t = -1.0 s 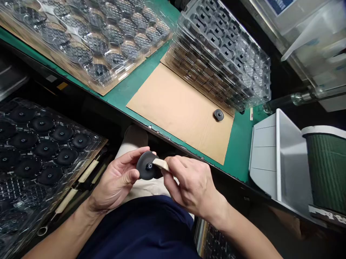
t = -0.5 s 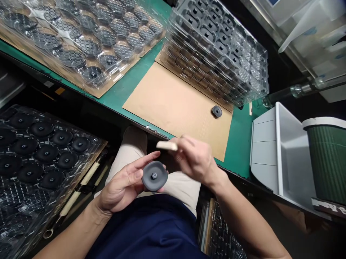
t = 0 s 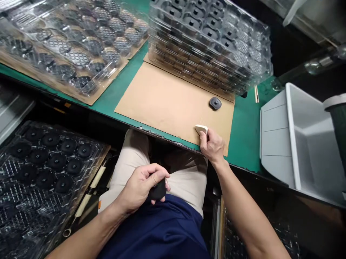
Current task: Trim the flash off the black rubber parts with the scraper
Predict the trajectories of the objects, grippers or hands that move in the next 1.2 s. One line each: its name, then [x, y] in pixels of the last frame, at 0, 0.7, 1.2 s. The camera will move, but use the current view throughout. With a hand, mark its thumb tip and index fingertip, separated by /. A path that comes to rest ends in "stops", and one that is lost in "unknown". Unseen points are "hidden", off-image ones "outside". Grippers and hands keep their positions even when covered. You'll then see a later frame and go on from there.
black rubber disc: [157, 189] [187, 170] [198, 173]
left hand: [169, 172]/[169, 176] [191, 162]/[188, 158] [193, 184]/[196, 186]
right hand: [203, 133]/[204, 139] [205, 129]/[203, 132] [206, 130]/[204, 131]

